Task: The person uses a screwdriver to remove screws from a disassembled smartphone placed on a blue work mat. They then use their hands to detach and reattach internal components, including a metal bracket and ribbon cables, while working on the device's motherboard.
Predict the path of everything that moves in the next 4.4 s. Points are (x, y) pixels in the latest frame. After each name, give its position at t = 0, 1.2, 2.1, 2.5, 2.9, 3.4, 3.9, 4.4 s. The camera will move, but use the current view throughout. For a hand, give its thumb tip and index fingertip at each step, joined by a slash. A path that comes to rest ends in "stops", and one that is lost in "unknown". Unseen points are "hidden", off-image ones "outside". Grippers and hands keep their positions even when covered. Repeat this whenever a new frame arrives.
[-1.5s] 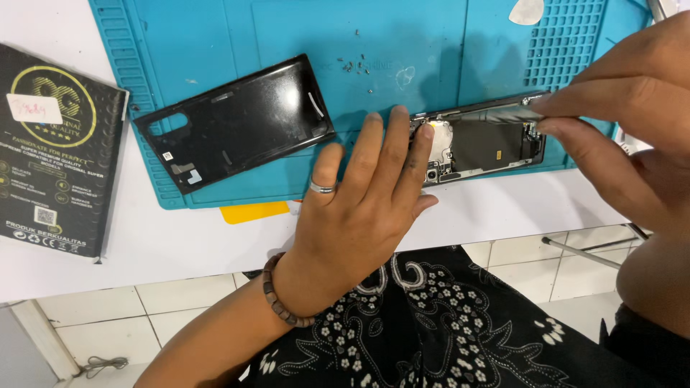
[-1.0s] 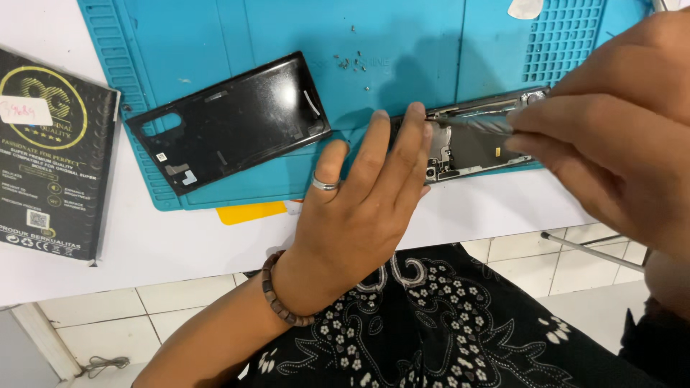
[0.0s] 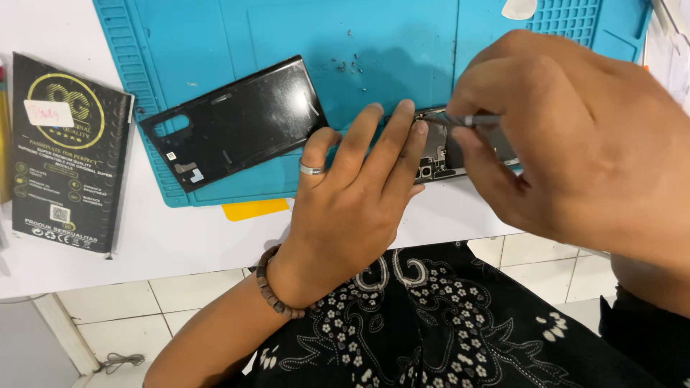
silver precision screwdriver: (474, 121) (597, 113) (588, 169) (592, 168) (506, 106) (470, 111) (485, 111) (473, 110)
tiny screw: hidden hidden (422, 155) (444, 156) hidden hidden hidden hidden
left hand: (425, 171)/(420, 128) (309, 74)/(338, 109) (410, 160)/(411, 151) (431, 156)/(436, 152) (444, 155)/(438, 118) (444, 153)/(434, 114) (335, 66)/(342, 57) (348, 50)/(336, 84)
right hand: (468, 109)/(467, 97) (538, 123)/(573, 85) (556, 165)/(657, 165) (538, 185)/(643, 167) (491, 104)/(517, 79) (482, 102)/(512, 106) (434, 120)/(509, 104) (486, 110)/(473, 77)

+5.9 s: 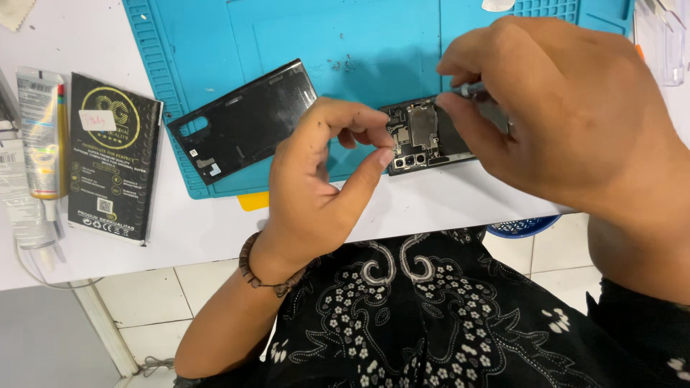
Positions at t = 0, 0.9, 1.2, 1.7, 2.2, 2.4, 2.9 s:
silver precision screwdriver: (469, 92) (548, 122) (560, 134) (528, 137) (488, 141) (468, 139) hidden
tiny screw: (392, 149) (405, 145) (434, 143) hidden hidden hidden hidden
left hand: (384, 148)/(380, 121) (397, 151)/(371, 116) (432, 155)/(408, 113) (441, 158)/(437, 149) (432, 151)/(441, 145) (431, 152)/(440, 145) (426, 147)/(422, 140)
right hand: (459, 86)/(464, 68) (509, 134)/(585, 89) (527, 164)/(587, 119) (493, 143)/(530, 137) (488, 139)/(502, 144) (451, 146)/(504, 151) (478, 142)/(479, 131)

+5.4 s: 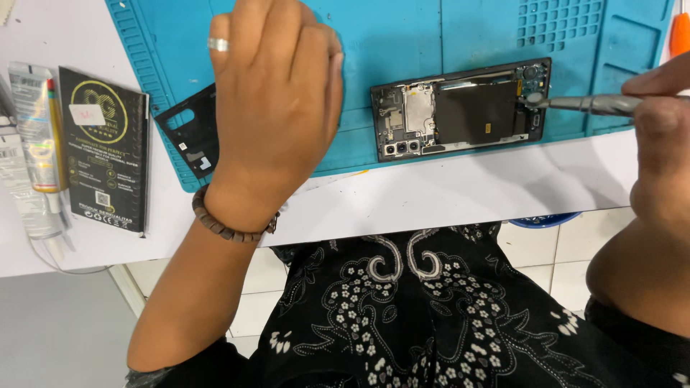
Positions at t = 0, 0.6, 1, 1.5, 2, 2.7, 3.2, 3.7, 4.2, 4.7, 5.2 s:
silver precision screwdriver: hidden (573, 149) (531, 167) (527, 148) (503, 144) (442, 159) (443, 161) (450, 153) (446, 148) (454, 152) (515, 149)
left hand: (317, 37)/(319, 68) (395, 147)/(351, 122) (403, 148)/(364, 127) (424, 162)/(416, 94) (419, 155)/(408, 102) (419, 152)/(409, 109) (414, 151)/(409, 110) (416, 151)/(405, 104) (419, 152)/(408, 96) (330, 52)/(318, 53) (342, 29)/(329, 49)

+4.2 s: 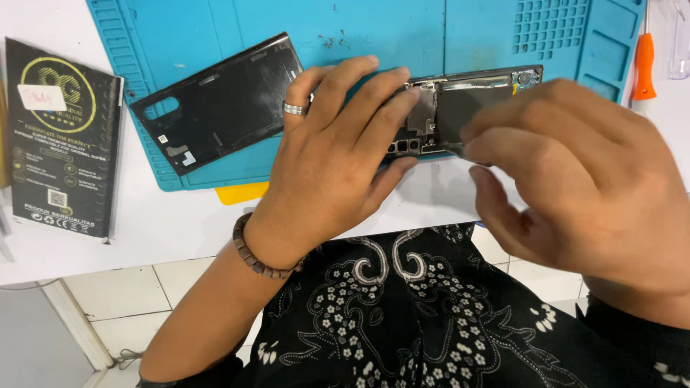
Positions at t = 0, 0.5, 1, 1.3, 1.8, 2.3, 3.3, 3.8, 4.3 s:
silver precision screwdriver: (457, 150) (462, 154) (521, 152) (545, 151) (656, 146) (622, 149) outside (489, 13) (489, 13)
tiny screw: hidden hidden hidden hidden (490, 127) (484, 127) outside hidden hidden
left hand: (417, 154)/(412, 97) (338, 47)/(328, 47) (347, 25)/(334, 45) (376, 14)/(374, 18) (482, 120)/(463, 63) (470, 130)/(445, 88) (337, 16)/outside (330, 2)/outside (465, 136)/(473, 111)
right hand: (462, 160)/(484, 140) (454, 179)/(488, 158) (511, 184)/(491, 188) (561, 174)/(574, 163) (647, 155)/outside (610, 152)/outside outside unknown

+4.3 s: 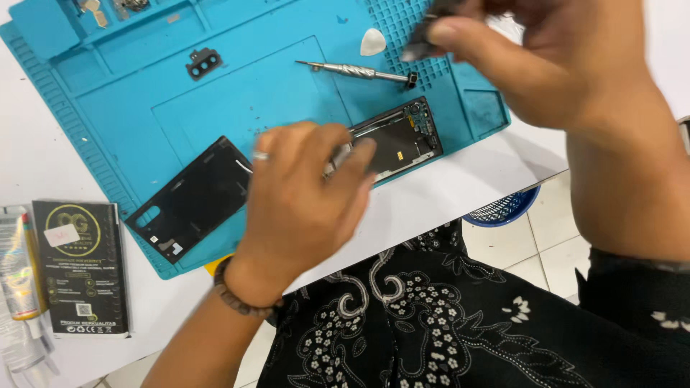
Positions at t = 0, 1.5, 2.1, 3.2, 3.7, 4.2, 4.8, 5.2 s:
opened smartphone body: (379, 145) (379, 144) (379, 145) (375, 148) (401, 163) (407, 161) (386, 165) (398, 164)
black plastic speaker module: hidden (436, 123) (432, 121) (435, 125) (452, 135) (459, 142) stops
left hand: (365, 167)/(361, 149) (394, 147)/(413, 151) (422, 160)/(409, 149) (415, 163)/(409, 120) (433, 139)/(425, 144) (437, 140)/(430, 139) (426, 143)/(421, 129) (447, 142)/(438, 137)

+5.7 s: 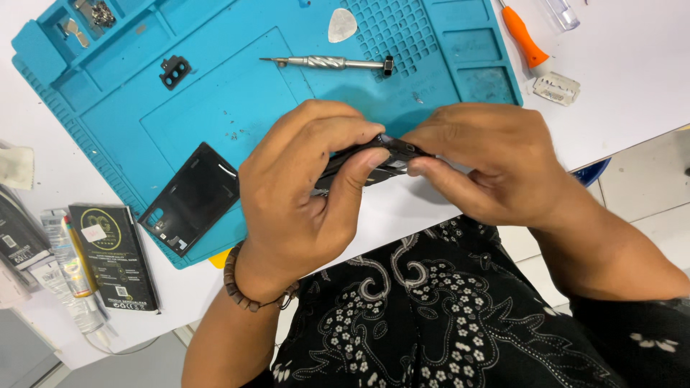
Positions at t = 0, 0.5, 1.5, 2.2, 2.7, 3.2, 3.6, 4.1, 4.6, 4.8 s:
silver precision screwdriver: (327, 63) (327, 63) (327, 63) (327, 63) (327, 63) (327, 63) (327, 63) (328, 69) (428, 42) (422, 37)
opened smartphone body: (356, 165) (357, 161) (349, 170) (354, 163) (360, 163) (358, 153) (356, 146) stops
black plastic speaker module: (395, 154) (396, 153) (390, 164) (392, 152) (388, 155) (397, 127) (404, 119) (417, 117) stops
left hand: (376, 146)/(376, 134) (375, 143)/(379, 118) (382, 162)/(379, 143) (368, 146)/(386, 126) (364, 175)/(383, 116) (371, 160)/(357, 133) (396, 174)/(369, 125) (213, 140)/(211, 139) (218, 107)/(232, 114) (222, 106)/(220, 120)
right hand: (411, 162)/(401, 149) (420, 173)/(401, 157) (403, 173)/(400, 158) (403, 168)/(400, 155) (388, 175)/(403, 154) (404, 156)/(417, 148) (422, 134)/(433, 122) (385, 61)/(399, 54) (475, 26)/(481, 4) (428, 33)/(439, 8)

